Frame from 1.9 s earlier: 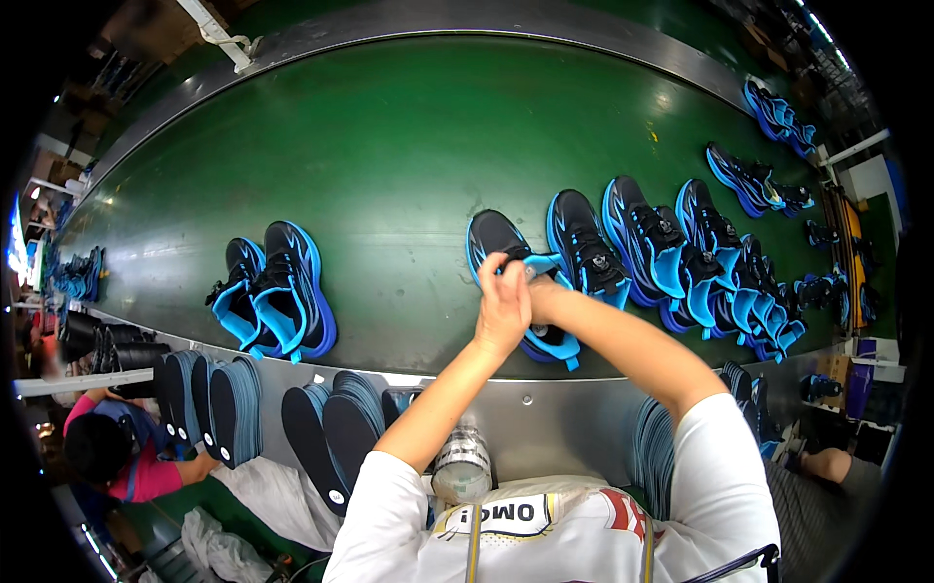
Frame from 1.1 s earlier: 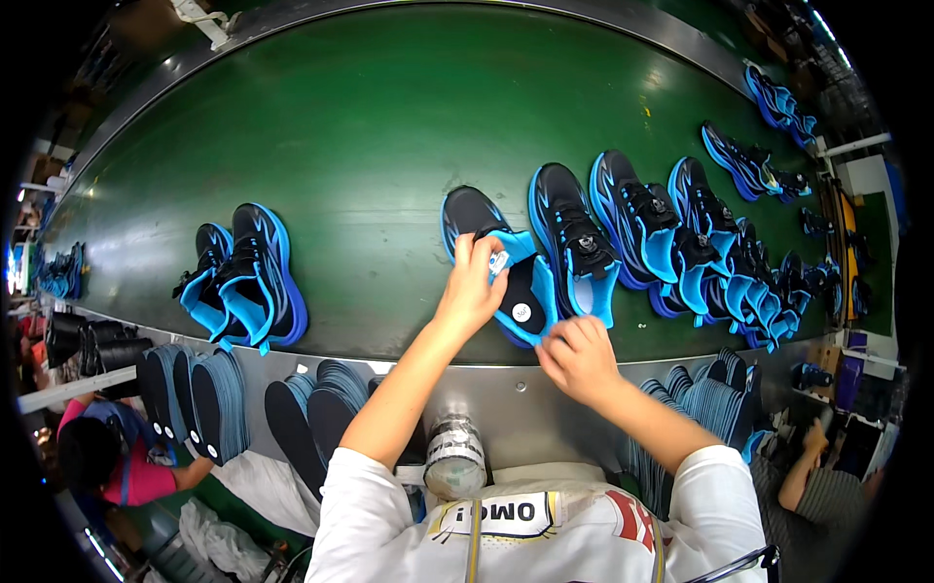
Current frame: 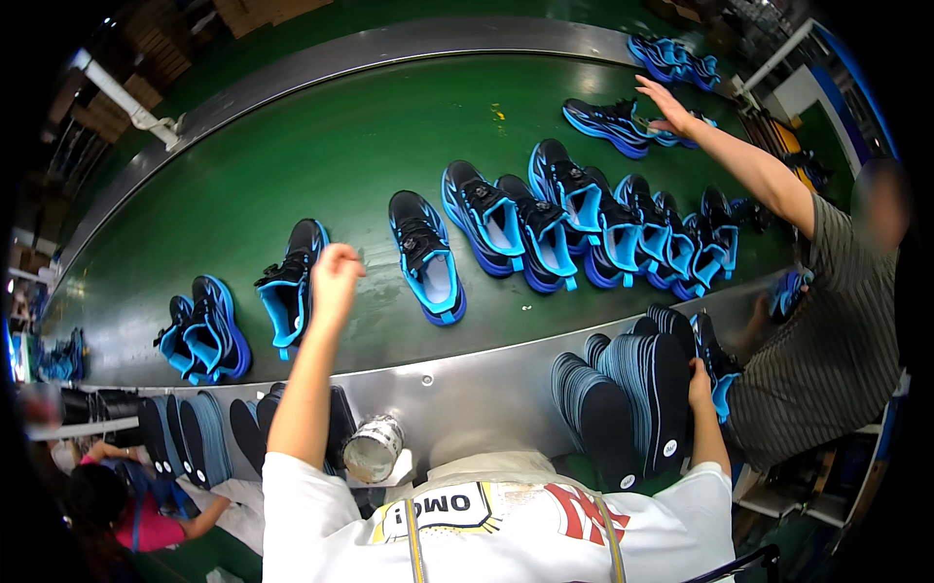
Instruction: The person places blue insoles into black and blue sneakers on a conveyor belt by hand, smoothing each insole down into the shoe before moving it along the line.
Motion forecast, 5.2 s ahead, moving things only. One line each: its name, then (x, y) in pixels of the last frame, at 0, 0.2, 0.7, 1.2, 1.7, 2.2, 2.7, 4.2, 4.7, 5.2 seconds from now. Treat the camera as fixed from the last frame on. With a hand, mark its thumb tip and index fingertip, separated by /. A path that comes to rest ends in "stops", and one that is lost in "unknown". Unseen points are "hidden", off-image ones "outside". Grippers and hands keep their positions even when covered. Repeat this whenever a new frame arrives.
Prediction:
black and blue sneaker: (426, 255) (426, 255) (442, 273) (440, 272) (442, 274) (445, 276) (444, 274) (365, 287) stops
black and blue sneaker: (483, 219) (483, 219) (483, 219) (483, 219) (483, 219) (483, 219) (483, 219) (480, 260) stops
black-topped blue insole: (676, 386) (706, 356) (474, 295) (461, 289) (457, 287) (461, 294) (463, 294) (372, 296) stops
black-topped blue insole: hidden hidden hidden hidden hidden hidden hidden (646, 333) (487, 271) (491, 275)
left hand: (353, 268)/(353, 249) (429, 274)/(414, 233) (444, 244)/(433, 247) (439, 258)/(421, 245) (432, 255)/(426, 252) (434, 260)/(426, 250) (452, 277)/(439, 257) (475, 226)/(458, 249) (476, 234)/(466, 256) (479, 236)/(465, 259)
right hand: (678, 376)/(692, 362) (715, 354)/(726, 348) (475, 293)/(480, 294) (479, 320)/(487, 301) (466, 295)/(470, 293) (474, 301)/(479, 297) (478, 333)/(499, 321) (646, 383)/(663, 341) (485, 279)/(490, 275) (505, 290)/(506, 289)

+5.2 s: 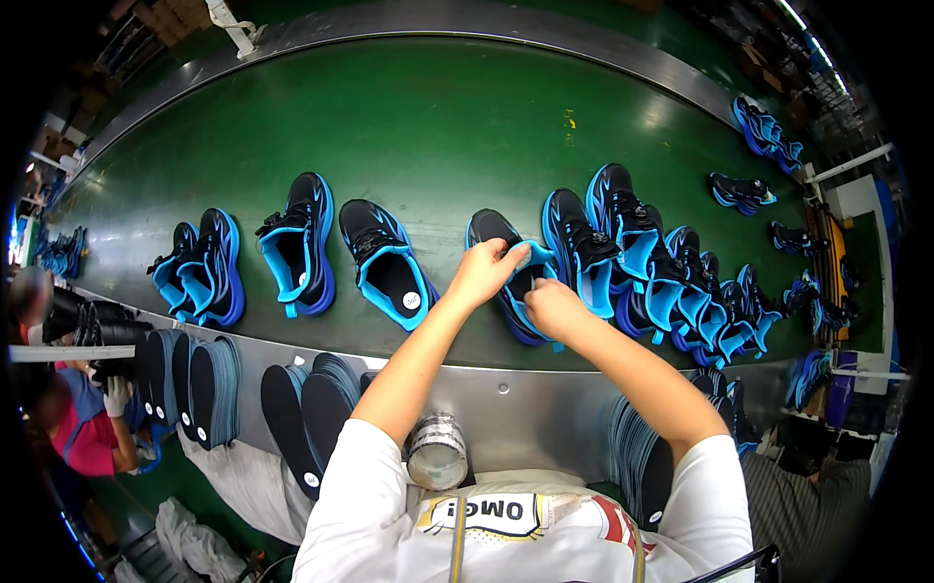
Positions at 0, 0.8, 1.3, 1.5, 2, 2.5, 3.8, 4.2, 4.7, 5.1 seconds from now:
black and blue sneaker: (511, 274) (513, 280) (515, 278) (514, 288) (466, 262) stops
black and blue sneaker: (579, 254) (579, 254) (579, 254) (579, 254) (579, 254) (583, 262) (559, 287) (555, 288) (560, 285) (561, 300)
black-topped blue insole: (522, 289) (538, 316) (532, 304) (532, 318) (481, 282) stops
black-topped blue insole: hidden hidden hidden hidden hidden (734, 439) (561, 299) (556, 298) (573, 306) (577, 323)
left hand: (525, 248)/(503, 267) (520, 266)/(526, 245) (514, 280)/(513, 267) (501, 309)/(509, 290) (407, 224)/(406, 235) (592, 267)/(578, 232) (574, 262)/(550, 278) (564, 266)/(547, 272) (568, 282)/(564, 267) (552, 310)/(553, 304)
right hand: (533, 309)/(533, 307) (529, 313)/(526, 300) (547, 347)/(552, 334) (538, 377)/(540, 362) (665, 395)/(674, 376) (729, 458)/(743, 446) (572, 313)/(573, 309) (570, 321)/(569, 314) (580, 348)/(594, 339) (590, 377)/(593, 367)

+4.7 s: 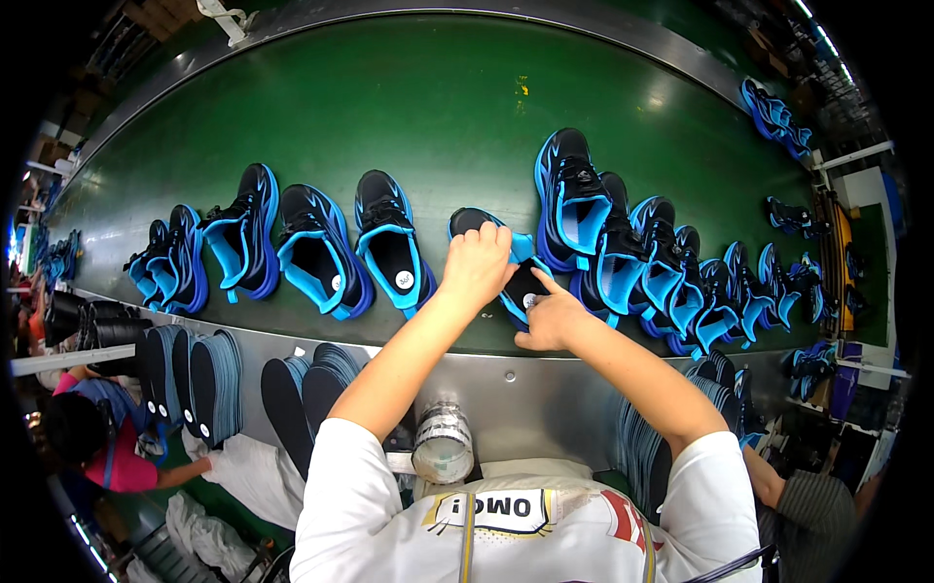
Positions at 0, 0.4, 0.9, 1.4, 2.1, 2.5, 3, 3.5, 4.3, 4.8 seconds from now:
black and blue sneaker: (504, 265) (505, 281) (475, 268) stops
black and blue sneaker: (571, 197) (571, 197) (571, 197) (565, 189) (555, 235) (540, 245) (538, 252) (551, 266) stops
black and blue sneaker: (714, 305) (714, 305) (714, 305) (711, 279) (723, 257) stops
black-topped blue insole: (524, 289) (524, 307) (481, 285) stops
black-topped blue insole: hidden hidden hidden hidden (698, 435) (704, 425) (784, 255) (557, 275) (555, 283) (550, 282)
left hand: (507, 261)/(498, 244) (486, 292)/(486, 285) (446, 251)/(440, 247) (588, 265)/(552, 245) (583, 249)/(559, 214) (538, 198)/(518, 220) (548, 219)/(526, 240) (569, 241)/(546, 263) stops
right hand: (524, 334)/(545, 324) (536, 367)/(540, 355) (666, 324)/(682, 304) (673, 312)/(688, 302) (694, 442)/(698, 428) (707, 431)/(714, 418) (782, 342)/(791, 315) (577, 298)/(583, 298) (566, 298)/(570, 298) (562, 304)/(566, 299)

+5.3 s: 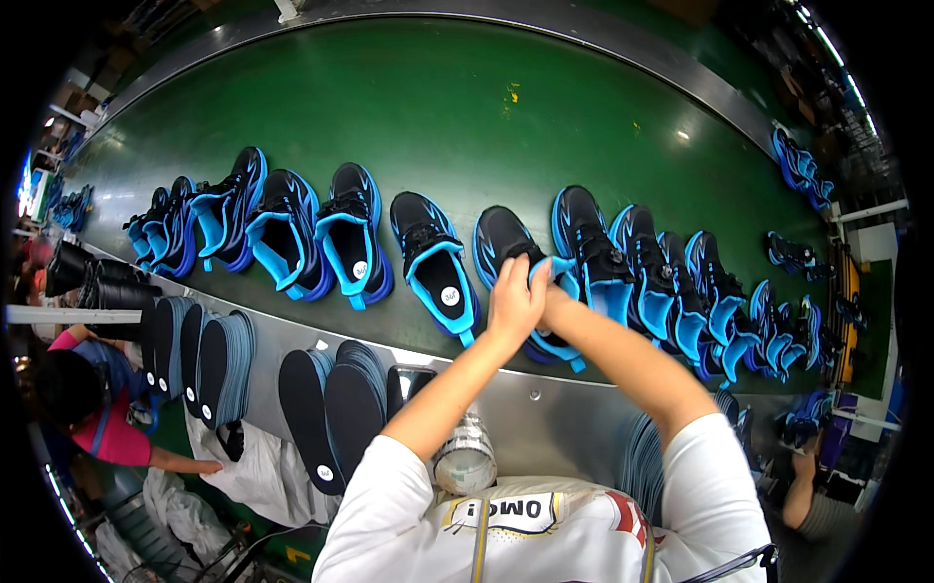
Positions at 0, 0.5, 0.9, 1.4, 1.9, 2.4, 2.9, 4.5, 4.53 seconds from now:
black and blue sneaker: (522, 277) (521, 282) (523, 278) (501, 270) (495, 261) stops
black and blue sneaker: (591, 257) (591, 257) (591, 257) (591, 257) (591, 257) (584, 268) (581, 287) (566, 291) (567, 290)
black-topped blue insole: (552, 338) (546, 325) (540, 313) (513, 298) (514, 287) stops
black-topped blue insole: hidden hidden hidden hidden (707, 474) (759, 433) (618, 337) (567, 306) (568, 305)
left hand: (544, 268)/(529, 263) (521, 265)/(499, 250) (536, 282)/(530, 260) (487, 265)/(483, 257) (504, 243)/(504, 251) (589, 271)/(590, 236) (595, 271)/(569, 260) (579, 269)/(563, 269) (579, 269)/(564, 270)
right hand: (523, 310)/(511, 294) (516, 322)/(514, 307) (546, 364)/(552, 348) (519, 373)/(516, 351) (736, 442)/(743, 433) (754, 445)/(760, 440) (618, 333)/(617, 336) (583, 339)/(576, 326) (585, 342)/(577, 328)

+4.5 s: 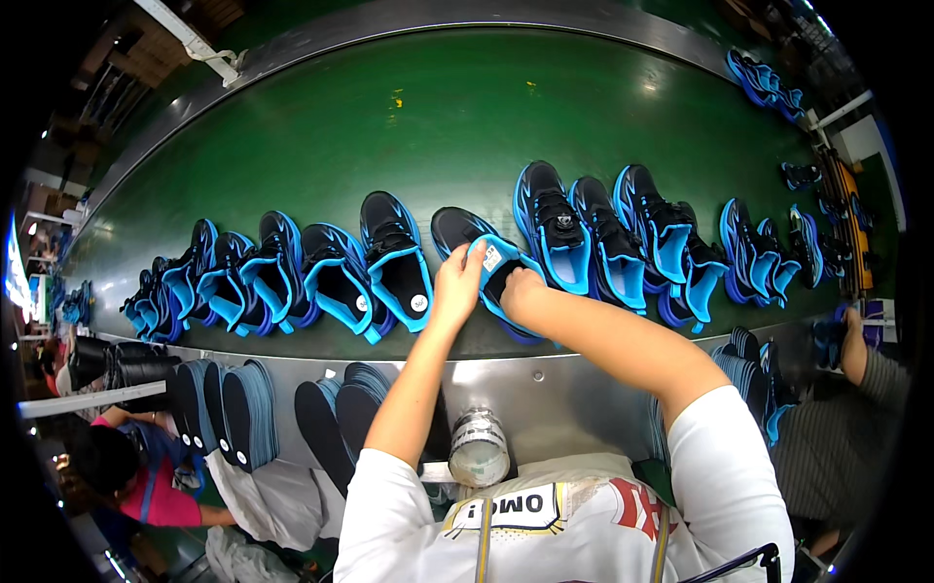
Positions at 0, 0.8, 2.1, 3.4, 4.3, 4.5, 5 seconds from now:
black and blue sneaker: (553, 229) (553, 229) (553, 229) (553, 229) (561, 244) (571, 270) (575, 280)
black and blue sneaker: (696, 271) (696, 271) (698, 264) (733, 278) stops
black-topped blue insole: (501, 281) hidden (508, 295) (522, 299) stops
black-topped blue insole: hidden hidden hidden (721, 417) (674, 268) (609, 284) (594, 294)
clear jar: (477, 446) (477, 446) (477, 446) (553, 443) (616, 436) stops
left hand: (480, 246)/(475, 250) (479, 257)/(462, 245) (487, 259)/(476, 273) (556, 440)/(559, 420) (572, 232)/(557, 201) (574, 240)/(560, 246) (587, 270)/(563, 253)
right hand: (525, 314)/(517, 302) (500, 318)/(500, 302) (669, 315)/(685, 272) (714, 464)/(736, 441) (703, 313)/(704, 309) (641, 315)/(641, 313) (598, 327)/(606, 308)

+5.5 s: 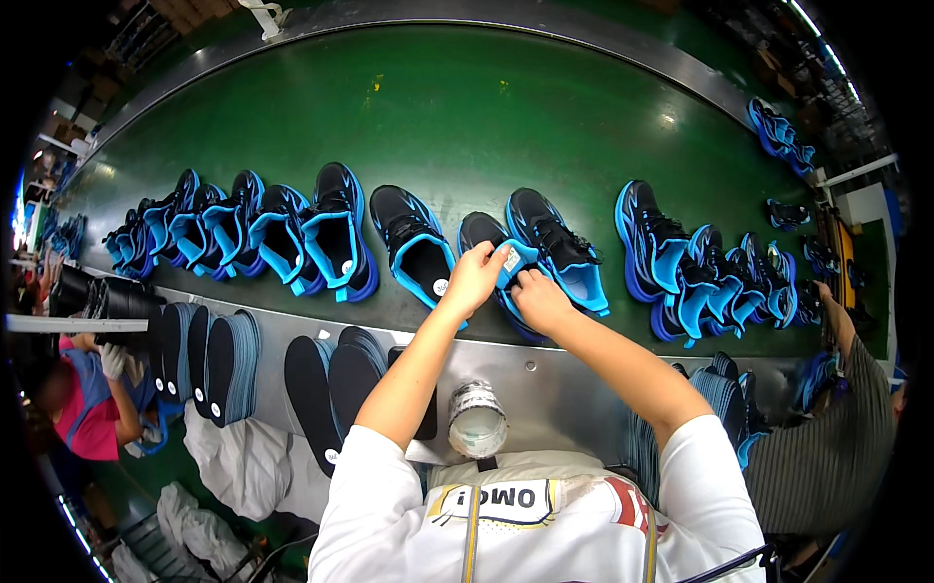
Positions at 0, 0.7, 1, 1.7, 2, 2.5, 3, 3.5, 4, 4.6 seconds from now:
black and blue sneaker: (502, 271) (507, 273) (506, 270) (493, 264) (494, 272) (486, 255) stops
black and blue sneaker: (558, 251) (558, 251) (558, 251) (558, 251) (558, 251) (558, 256) (575, 274) (572, 270) stops
black-topped blue insole: (514, 289) (519, 290) (523, 297) (498, 276) stops
black-topped blue insole: hidden hidden hidden hidden (740, 425) (757, 326) (597, 307) (579, 286) (575, 287) (566, 286)
left hand: (507, 248)/(495, 267) (501, 248)/(488, 234) (513, 272)/(507, 243) (460, 240)/(462, 227) (468, 244)/(464, 238) (563, 276)/(558, 228) (573, 244)/(567, 246) (574, 249)/(566, 245) (578, 251)/(568, 247) (573, 247)/(566, 232)
right hand: (522, 303)/(522, 301) (531, 329)/(541, 322) (528, 335)/(536, 319) (599, 361)/(608, 327) (725, 446)/(742, 435) (757, 374)/(761, 360) (596, 303)/(597, 303) (585, 299)/(587, 294) (589, 310)/(590, 308) (573, 300)/(574, 298)

